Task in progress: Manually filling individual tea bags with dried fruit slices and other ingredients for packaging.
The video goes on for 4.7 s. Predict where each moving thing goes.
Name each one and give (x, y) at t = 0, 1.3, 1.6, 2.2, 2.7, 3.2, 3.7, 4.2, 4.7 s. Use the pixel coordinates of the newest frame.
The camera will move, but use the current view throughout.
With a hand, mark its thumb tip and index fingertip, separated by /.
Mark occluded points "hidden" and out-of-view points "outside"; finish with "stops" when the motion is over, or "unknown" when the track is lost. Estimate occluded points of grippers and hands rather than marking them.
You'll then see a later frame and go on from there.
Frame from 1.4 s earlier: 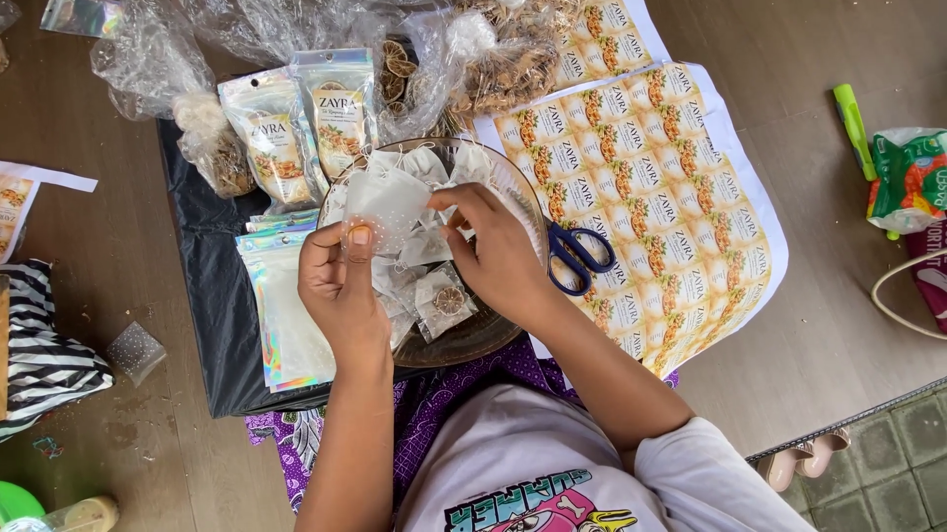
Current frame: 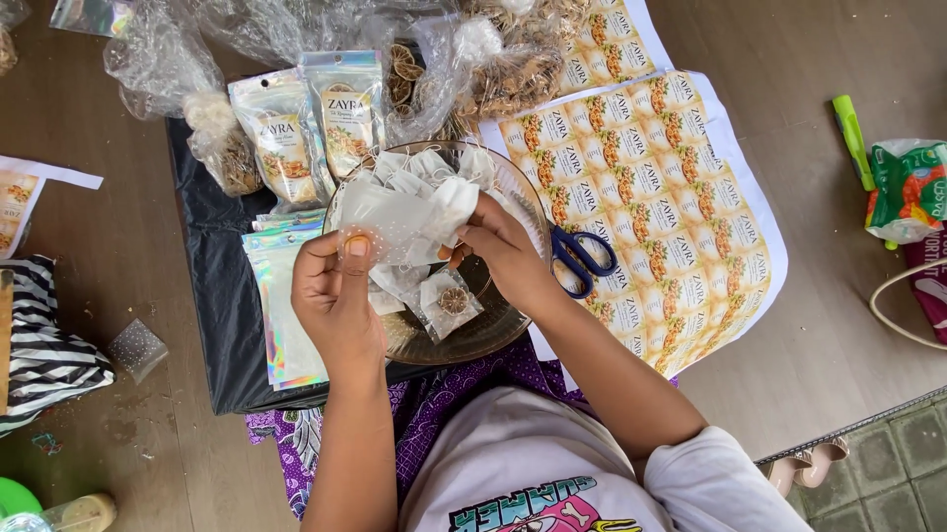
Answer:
small clear dotted plastic sachet: (385, 222) (409, 245) (411, 245) (417, 240) (433, 236) stops
white tea bag with string: (451, 205) (423, 220) (423, 226) (418, 229) (431, 233) (433, 244) (427, 252) stops
left hand: (359, 240)/(355, 240) (397, 237)/(398, 226) (391, 240)/(392, 229) (428, 249)/(408, 225) (432, 245)/(411, 218) (437, 249)/(417, 217) (440, 250)/(419, 216) (439, 250)/(424, 218) (423, 245)/(413, 218)
right hand: (461, 227)/(439, 205) (432, 233)/(437, 224) (443, 222)/(444, 226) (448, 222)/(451, 199) (428, 240)/(424, 203) (433, 249)/(428, 222) (437, 251)/(432, 237) (440, 257)/(427, 249) (439, 254)/(436, 233)

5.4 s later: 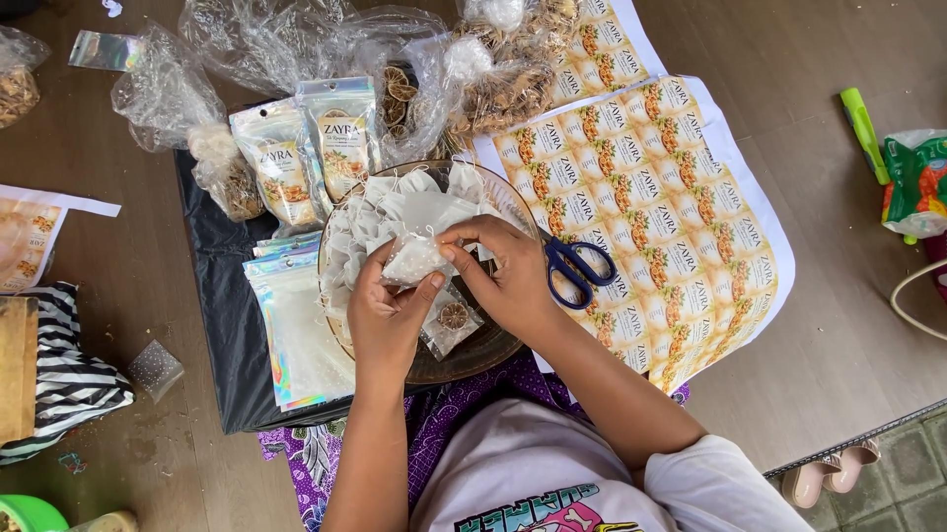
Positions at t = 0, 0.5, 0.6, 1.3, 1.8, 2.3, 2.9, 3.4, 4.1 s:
small clear dotted plastic sachet: (420, 248) (425, 251) (422, 251) (390, 247) (394, 254) (392, 249) (401, 248) (408, 257) (407, 254)
white tea bag with string: (414, 260) (422, 266) (419, 265) (394, 263) (394, 264) (395, 262) (401, 263) stops
dried citrus slice: hidden hidden hidden hidden hidden (395, 121) (422, 234) (422, 226) (433, 228)
left hand: (440, 281)/(404, 244) (440, 267)/(435, 243) (432, 266)/(432, 245) (393, 269)/(391, 245) (394, 270)/(398, 247) (394, 266)/(392, 241) (399, 254)/(403, 249) (410, 267)/(396, 236) (407, 270)/(391, 242)
right hand: (446, 242)/(441, 237) (448, 249)/(434, 251) (450, 244)/(433, 246) (419, 94)/(403, 68) (401, 101)/(412, 101) (411, 121)/(402, 126) (434, 228)/(415, 222) (435, 227)/(435, 202) (454, 221)/(439, 215)

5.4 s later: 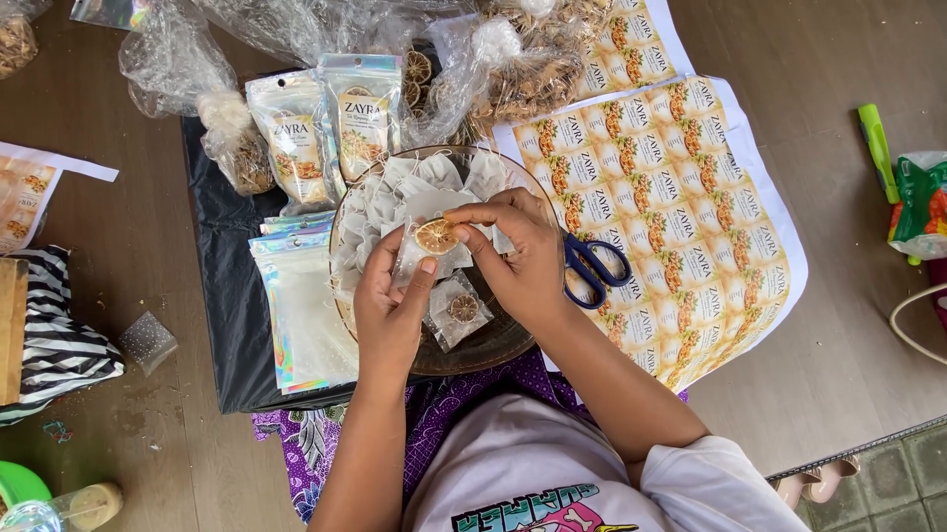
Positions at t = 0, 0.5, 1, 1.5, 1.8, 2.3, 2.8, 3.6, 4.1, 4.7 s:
small clear dotted plastic sachet: (431, 239) (430, 240) (428, 242) (426, 241) (465, 234) (481, 241) (481, 240) (486, 231) (501, 234) (484, 232)
white tea bag with string: (420, 253) (422, 253) (419, 254) (418, 251) (452, 239) (472, 243) (477, 247) (480, 239) (495, 241) (478, 240)
dried citrus slice: (436, 235) (435, 241) (432, 250) (430, 241) (464, 239) (488, 244) (480, 237) (485, 231) (505, 234) (484, 232)
brown glass plate of tea bags: (445, 260) (445, 260) (445, 260) (445, 260) (445, 260) (445, 260) (445, 260) (445, 260) (445, 260) (470, 249)
left hand: (431, 259)/(416, 222) (416, 262)/(408, 221) (423, 272)/(404, 215) (438, 262)/(411, 214) (461, 255)/(444, 208) (464, 258)/(461, 217) (479, 269)/(458, 204) (469, 251)/(458, 208) (491, 250)/(484, 207) (479, 249)/(468, 204)
right hand: (456, 224)/(452, 213) (454, 225)/(442, 219) (437, 236)/(436, 227) (423, 248)/(420, 220) (460, 241)/(466, 217) (482, 242)/(488, 226) (496, 218)/(492, 210) (500, 218)/(498, 215) (519, 217)/(516, 214) (493, 218)/(490, 216)

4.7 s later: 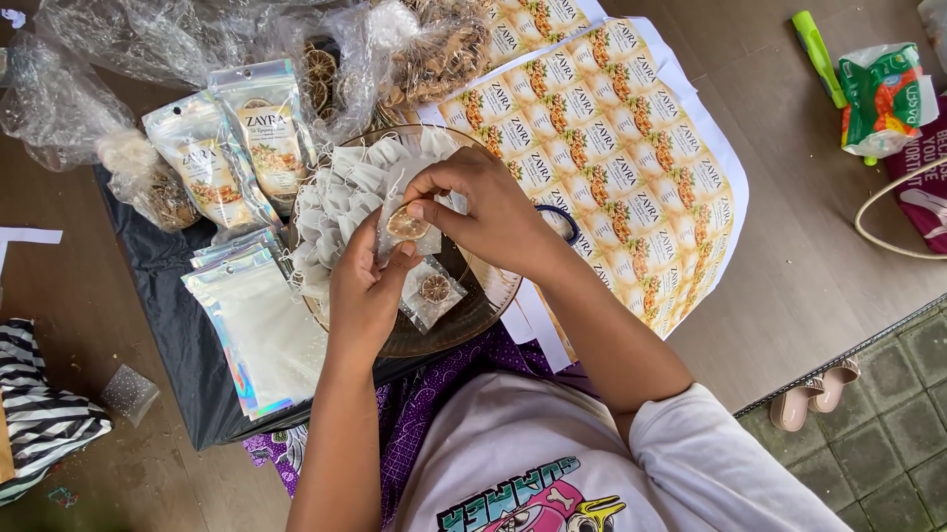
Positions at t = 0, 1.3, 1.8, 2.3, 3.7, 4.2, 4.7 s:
small clear dotted plastic sachet: (408, 222) (386, 242) (359, 256) (330, 254) (343, 240) (377, 242) (381, 239)
white tea bag with string: (404, 231) hidden (351, 264) (325, 264) (336, 253) (369, 236) (378, 231)
dried citrus slice: (408, 222) hidden (372, 268) (346, 265) (353, 255) (382, 246) (385, 249)
left hand: (409, 239)/(392, 196) (386, 237)/(391, 228) (359, 270)/(353, 244) (339, 264)/(328, 242) (346, 257)/(342, 233) (380, 239)/(376, 210) (377, 241)/(377, 211)
right hand: (409, 207)/(407, 205) (382, 229)/(381, 230) (470, 152)/(445, 112) (513, 194)/(470, 138) (484, 212)/(466, 158) (389, 236)/(378, 214) (389, 245)/(391, 212)

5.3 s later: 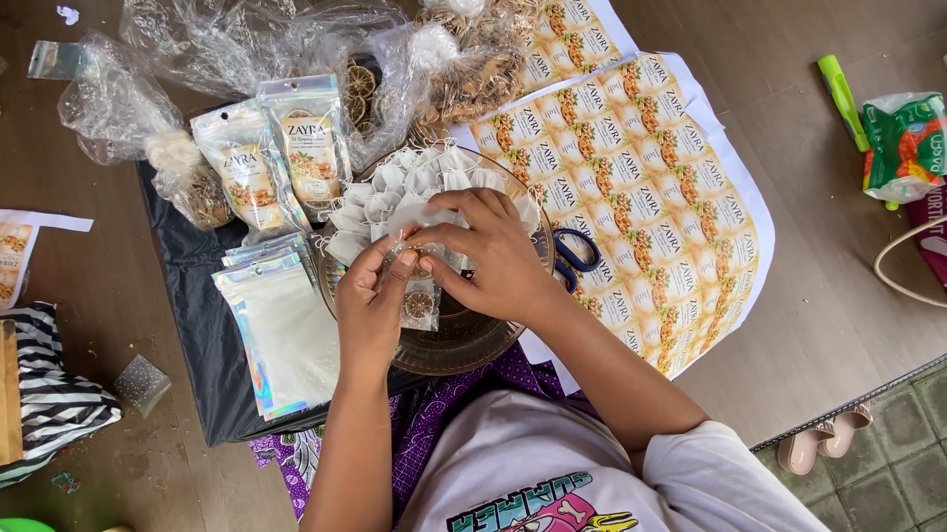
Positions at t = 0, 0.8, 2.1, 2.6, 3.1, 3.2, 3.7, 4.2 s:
small clear dotted plastic sachet: (414, 254) (413, 256) (408, 257) (421, 265) (436, 270) (435, 266) (436, 265) (441, 271)
left hand: (406, 252)/(405, 226) (405, 253)/(406, 236) (408, 257)/(407, 237) (423, 256)/(418, 235) (438, 265)/(427, 233) (431, 258)/(419, 231) (429, 260)/(415, 235) (437, 263)/(425, 233)
right hand: (426, 258)/(415, 243) (429, 241)/(419, 239) (426, 247)/(428, 240) (427, 256)/(419, 243) (436, 272)/(424, 264) (436, 276)/(414, 259) (435, 270)/(414, 251) (438, 280)/(425, 267)

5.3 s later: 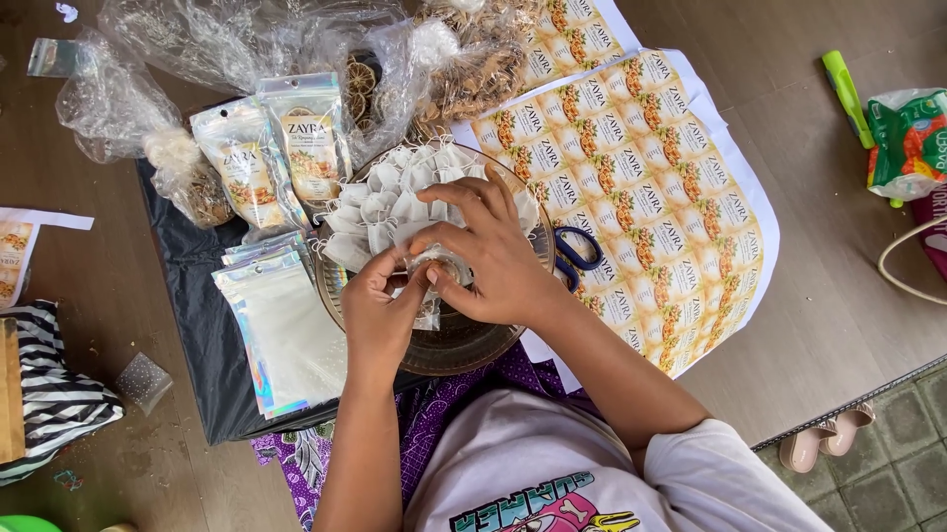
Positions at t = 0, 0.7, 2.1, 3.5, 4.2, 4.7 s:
small clear dotted plastic sachet: (441, 267) (444, 284) (441, 286) (438, 291) (435, 283) (444, 278)
left hand: (434, 263)/(418, 235) (425, 257)/(440, 246) (413, 253)/(442, 251) (420, 253)/(426, 255) stops
right hand: (430, 273)/(416, 250) (423, 258)/(431, 248) (433, 235)/(444, 256) (427, 248)/(422, 244) (427, 248)/(431, 245) (458, 213)/(453, 228)

